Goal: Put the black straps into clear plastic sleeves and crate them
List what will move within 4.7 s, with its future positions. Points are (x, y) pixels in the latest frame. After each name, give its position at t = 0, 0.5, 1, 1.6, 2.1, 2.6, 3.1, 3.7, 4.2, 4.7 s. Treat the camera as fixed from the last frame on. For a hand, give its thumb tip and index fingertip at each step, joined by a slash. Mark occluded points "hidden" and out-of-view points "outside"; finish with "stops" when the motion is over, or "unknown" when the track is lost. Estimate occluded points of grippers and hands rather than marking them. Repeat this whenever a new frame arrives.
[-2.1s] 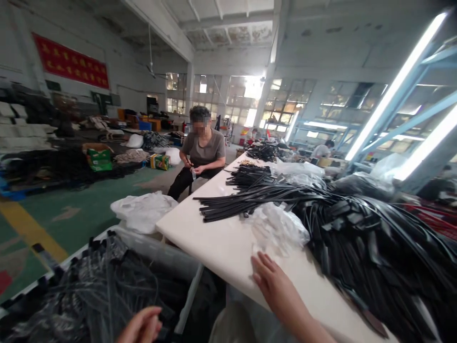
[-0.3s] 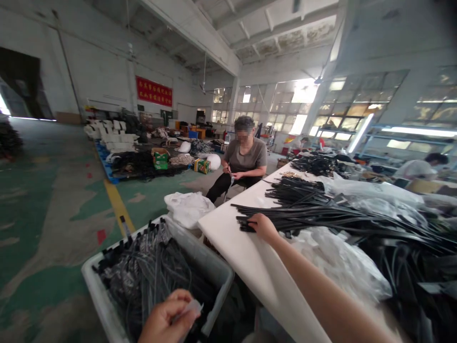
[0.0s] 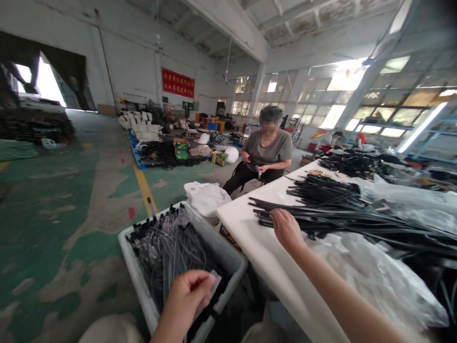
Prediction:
black strap: (300, 223) (299, 258) (299, 258) (289, 257) (242, 288) (222, 306) (233, 273) (225, 261) (218, 258) (196, 261)
clear plastic sleeve: (213, 282) (219, 290) (223, 284) (219, 287) (201, 291) (116, 323) (125, 288) (164, 281) (171, 280) (165, 288)
left hand: (216, 278)/(214, 285) (222, 287)/(216, 295) (223, 280)/(222, 288) (219, 287)/(222, 298) (203, 289)/(205, 300) (180, 317)/(181, 331) (168, 280)/(169, 291) (200, 273)/(201, 278) (200, 270)/(202, 274) (208, 262)/(208, 237)
right hand: (271, 216)/(266, 218) (246, 278)/(240, 278) (246, 281)/(242, 286) (249, 295)/(251, 295) (257, 288)/(263, 293) (243, 309)/(251, 314) (264, 270)/(278, 286) (244, 260)/(259, 273) (241, 247)/(254, 258) (200, 265)/(206, 268)

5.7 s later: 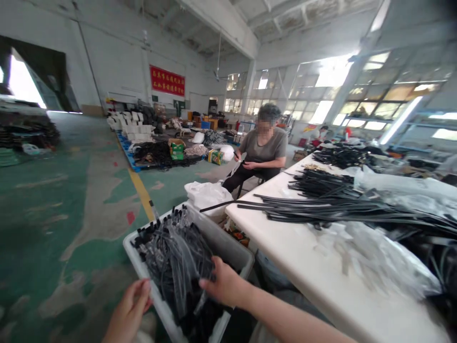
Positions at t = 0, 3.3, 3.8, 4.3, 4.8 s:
black strap: (258, 205) (258, 205) (258, 205) (267, 207) (292, 228)

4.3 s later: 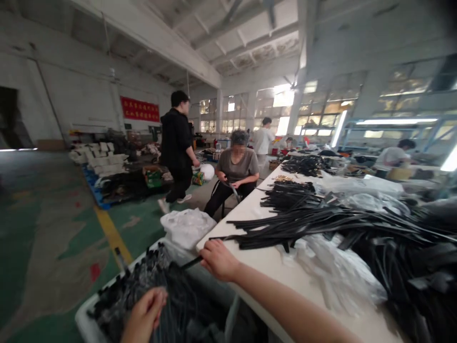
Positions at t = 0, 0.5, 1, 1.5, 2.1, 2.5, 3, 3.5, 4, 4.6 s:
black strap: (239, 238) (244, 272) (253, 276) (253, 281) (240, 281) (207, 308) (184, 327) outside outside (130, 313)
clear plastic sleeve: hidden (195, 316) (190, 319) (193, 320) outside outside outside outside outside (145, 306)
left hand: (169, 292)/(168, 297) (203, 310)/(195, 318) (197, 318)/(194, 321) (193, 321)/(194, 326) (182, 320)/(188, 329) (159, 339)/(169, 342) (166, 331)/(174, 335) (176, 333)/(181, 342) (202, 332)/outside (169, 260)/(170, 267)
right hand: (199, 263)/(201, 258) (221, 291)/(221, 299) (224, 301)/(227, 311) (225, 302)/(227, 309) (225, 297)/(231, 302) (232, 296)/(238, 298) (225, 296)/(230, 302) (222, 310)/(236, 314) (213, 326)/(223, 332) (176, 267)/(176, 277)

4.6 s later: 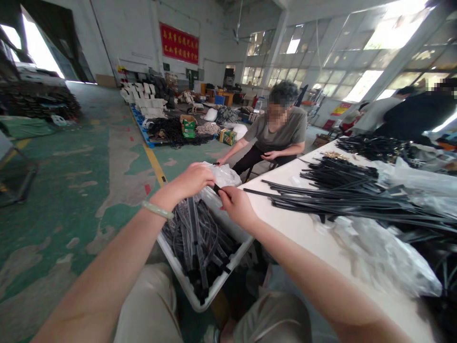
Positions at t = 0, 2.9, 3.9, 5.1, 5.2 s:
black strap: (293, 199) (314, 198) (308, 227) (246, 226) (243, 228)
clear plastic sleeve: hidden (225, 241) (226, 246) (186, 235) (183, 235)
left hand: (216, 187)/(215, 193) (229, 240)/(224, 246) (228, 248)/(228, 250) (233, 224)/(226, 238) (234, 224)/(226, 238)
right hand: (221, 195)/(219, 202) (267, 189)/(263, 188) (261, 243)/(257, 248) (248, 227)/(253, 228) (246, 231)/(252, 230)

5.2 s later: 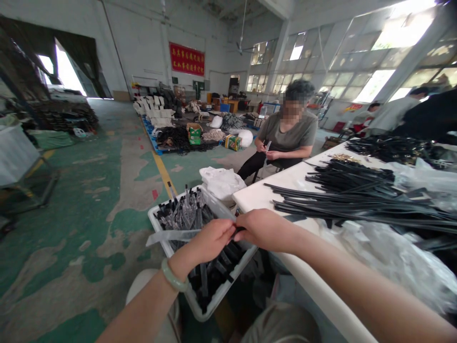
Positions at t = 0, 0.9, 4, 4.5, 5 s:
clear plastic sleeve: (180, 235) (206, 244) hidden hidden hidden
clear plastic sleeve: hidden hidden hidden (242, 269) (229, 263)
right hand: (242, 233)/(249, 232) (238, 232)/(250, 243) (290, 259)/(290, 234) (246, 269)/(240, 261) (276, 207)/(273, 201)

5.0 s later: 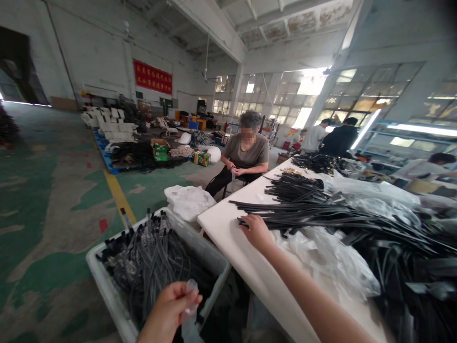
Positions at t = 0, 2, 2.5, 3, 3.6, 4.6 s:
clear plastic sleeve: (191, 314) hidden hidden (180, 316) (189, 310) (163, 280)
black strap: (275, 225) hidden hidden (222, 283) (211, 289) (175, 266)

